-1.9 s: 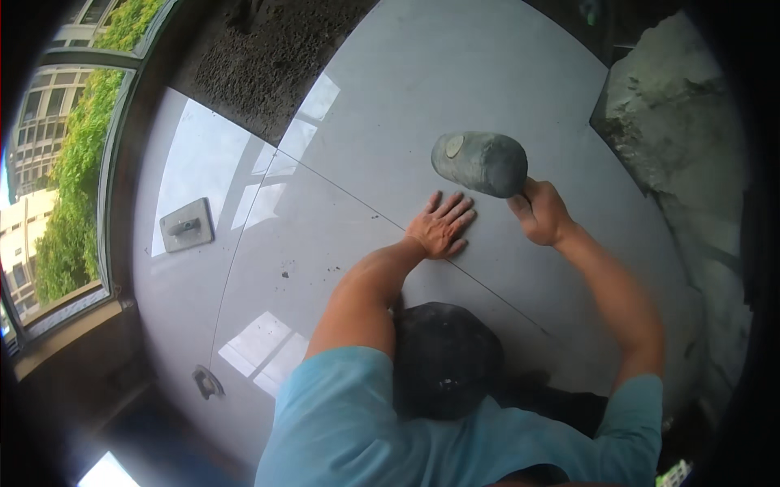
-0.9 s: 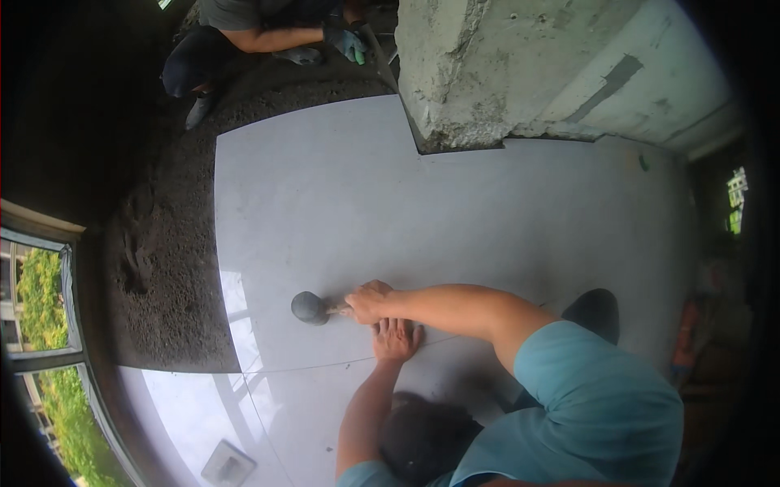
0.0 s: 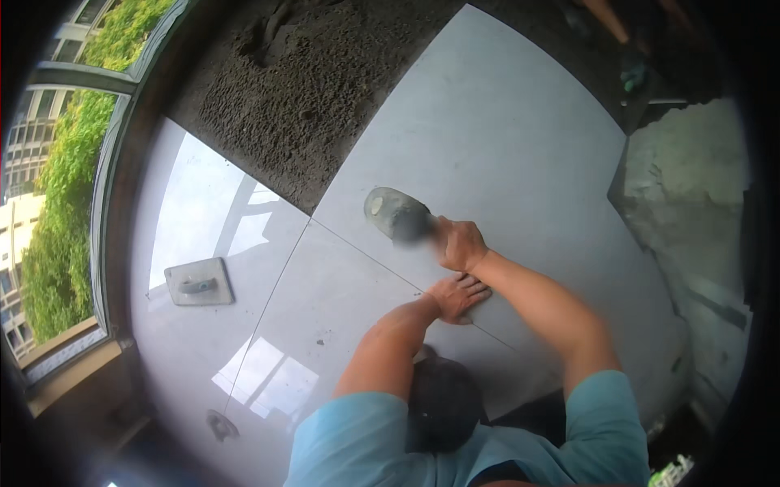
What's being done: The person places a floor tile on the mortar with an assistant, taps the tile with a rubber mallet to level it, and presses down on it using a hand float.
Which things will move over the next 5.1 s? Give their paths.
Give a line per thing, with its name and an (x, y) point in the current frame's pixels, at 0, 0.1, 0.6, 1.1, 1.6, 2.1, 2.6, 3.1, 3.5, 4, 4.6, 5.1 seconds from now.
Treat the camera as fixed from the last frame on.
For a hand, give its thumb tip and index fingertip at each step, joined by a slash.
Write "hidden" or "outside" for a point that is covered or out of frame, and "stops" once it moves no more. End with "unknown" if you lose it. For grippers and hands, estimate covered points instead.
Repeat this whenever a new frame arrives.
rubber mallet with wooden handle: (405, 219) (396, 214) (402, 208) (387, 245) (382, 258) stops
left hand: (470, 318)/(489, 285) (465, 320)/(485, 287) (464, 326)/(485, 293) (469, 315)/(481, 291) (475, 312)/(481, 289) (475, 311)/(484, 287) (476, 310)/(484, 285) (477, 307)/(485, 284) (476, 305)/(483, 283) stops
right hand: (427, 234)/(436, 230) (418, 234)/(428, 230) (424, 234)/(433, 230) (379, 216)/(377, 211) (314, 225)/(317, 220) (312, 218)/(316, 216) (317, 217)/(317, 217) (327, 212)/(329, 209) (319, 217)/(322, 211) (321, 215)/(320, 211) (321, 215)/(324, 208) (316, 215)/(316, 211)

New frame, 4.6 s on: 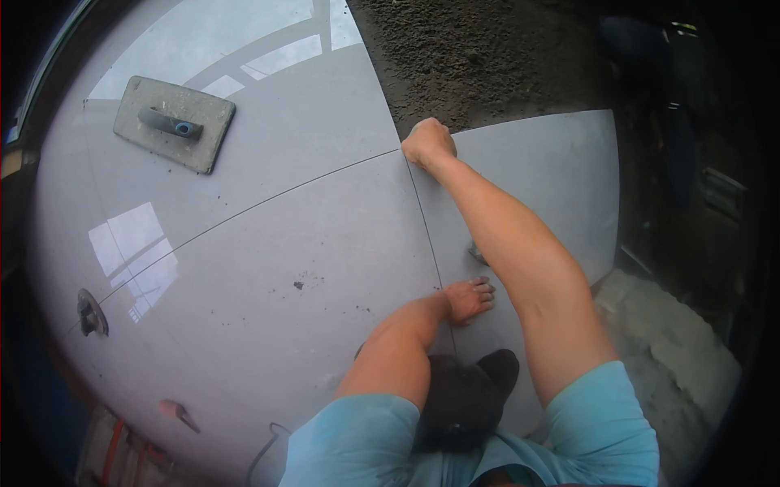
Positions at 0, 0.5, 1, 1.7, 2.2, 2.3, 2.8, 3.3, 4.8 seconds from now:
rubber mallet with wooden handle: (477, 252) (477, 252) (477, 252) (477, 252) (477, 252) (477, 252) (477, 252) (501, 219) (512, 272)
left hand: (468, 320)/(489, 305) (472, 319)/(492, 303) (471, 319)/(491, 302) (463, 291)/(474, 266) (425, 244)/(424, 232) (397, 198)/(388, 195) (390, 157)/(380, 167) (437, 231)/(439, 197) (418, 227)/(423, 196)
right hand: (417, 151)/(418, 145) (411, 145)/(408, 141) (416, 154)/(416, 152) (415, 149)/(413, 146) (408, 152)/(410, 144) (411, 152)/(410, 144) (480, 208)/(486, 205) (501, 241)/(509, 229) (497, 290)/(505, 283)

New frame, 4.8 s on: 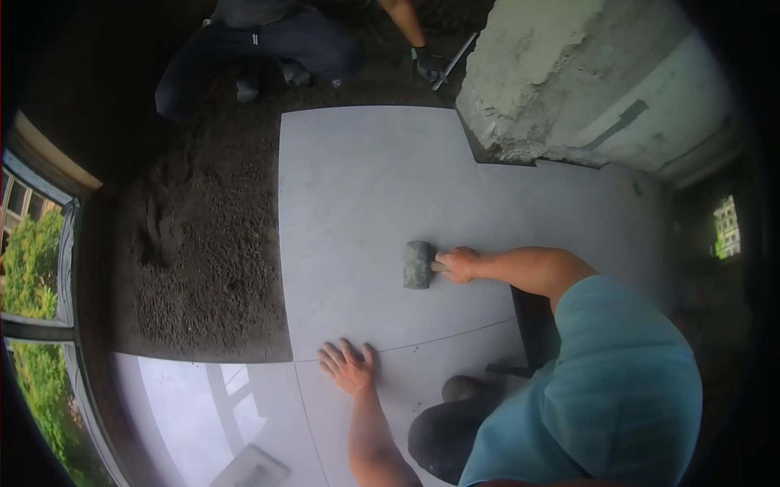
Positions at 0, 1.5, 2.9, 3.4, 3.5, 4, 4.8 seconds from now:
rubber mallet with wooden handle: (424, 265) (433, 368) (416, 425) stops
gray rectangular hand float: (252, 471) (252, 471) (513, 277) (510, 238) (496, 242) (405, 282) (399, 277)
left hand: (363, 348)/(338, 341) (268, 471)/(264, 486) (530, 313)/(515, 297) (481, 321)/(445, 315) stops
right hand: (443, 277)/(439, 264) (452, 338)/(446, 330) (493, 267)/(496, 264) (501, 234)/(495, 225) (489, 233)/(484, 225) (401, 277)/(407, 269) (399, 276)/(403, 268)

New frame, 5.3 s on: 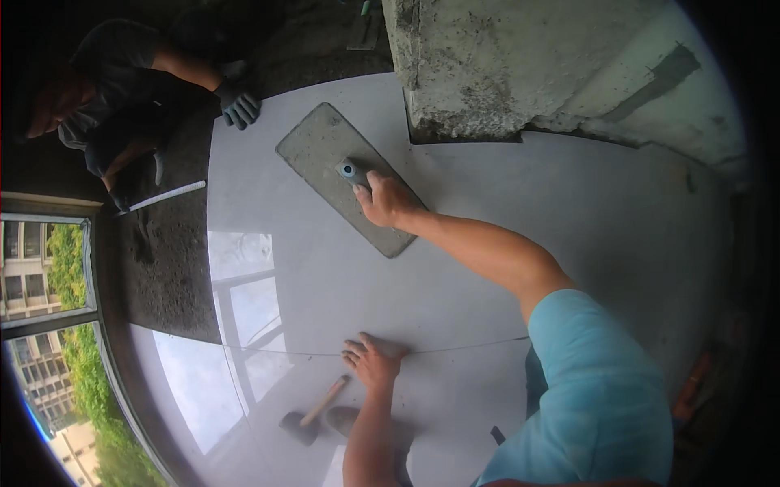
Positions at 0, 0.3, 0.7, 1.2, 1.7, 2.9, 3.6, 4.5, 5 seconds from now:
gray rectangular hand float: (351, 179) (357, 166) (334, 163) (364, 198) (467, 220) (597, 247) (596, 261) (577, 293) (540, 308)
right hand: (355, 192)/(369, 190) (348, 155)/(362, 158) (326, 154)/(341, 154) (367, 207)/(379, 204) (464, 221)/(470, 214) (601, 238)/(598, 246) (601, 259)/(596, 256) (595, 305)/(597, 295) (561, 316)/(559, 305)

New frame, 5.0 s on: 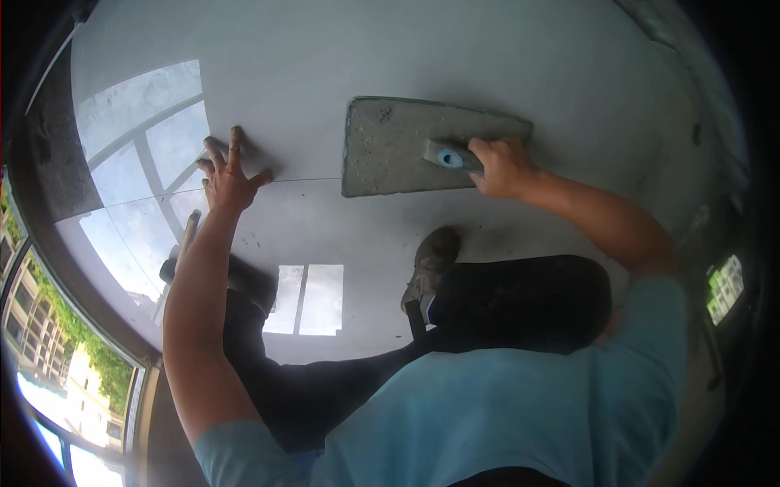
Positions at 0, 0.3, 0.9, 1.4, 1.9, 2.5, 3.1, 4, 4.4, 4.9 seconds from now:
gray rectangular hand float: (433, 146) (414, 140) (379, 133) (342, 130) (261, 118) (246, 101) (180, 116) (170, 129) stops
left hand: (265, 177)/(236, 127) (262, 180)/(234, 132) (266, 179)/(239, 138) (241, 187)/(200, 160) (230, 184)/(190, 159) (239, 182)/(204, 159) (173, 186)/(146, 178) (158, 187)/(142, 186) (150, 190)/(133, 192) (149, 189)/(133, 192)
right hand: (469, 168)/(469, 150) (460, 168)/(462, 148) (399, 152)/(406, 134) (373, 150)/(378, 133) (312, 142)/(315, 124) (257, 106)/(265, 84) (185, 115)/(202, 93) (165, 138)/(182, 117) stops

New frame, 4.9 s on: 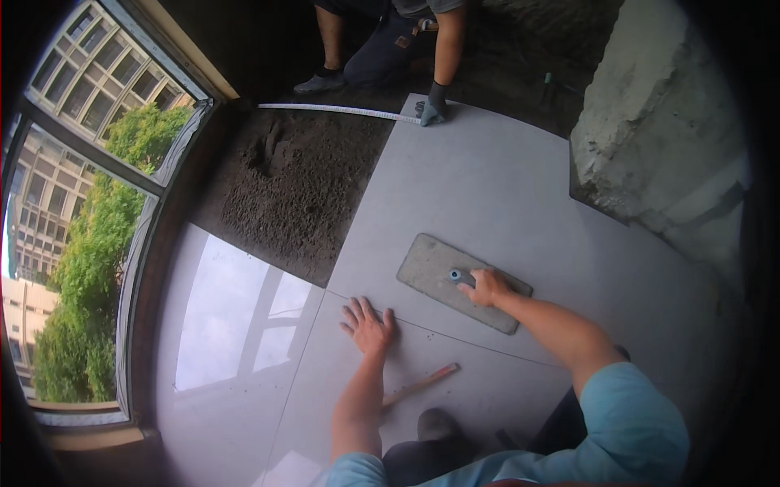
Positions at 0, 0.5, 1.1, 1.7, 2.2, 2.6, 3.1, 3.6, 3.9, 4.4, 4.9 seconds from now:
gray rectangular hand float: (462, 282) (462, 281) (462, 281) (462, 282) (463, 279) (461, 282) (460, 281) (461, 282) (460, 282) (462, 283) (444, 268)
right hand: (459, 287)/(472, 280) (466, 277)/(477, 277) (466, 278)/(477, 278) (464, 278)/(475, 278) (469, 273)/(479, 272) (468, 275)/(479, 275) (468, 275)/(478, 274) (467, 275)/(478, 275) (466, 276)/(477, 276) (468, 277)/(478, 277) (458, 273)/(470, 267)

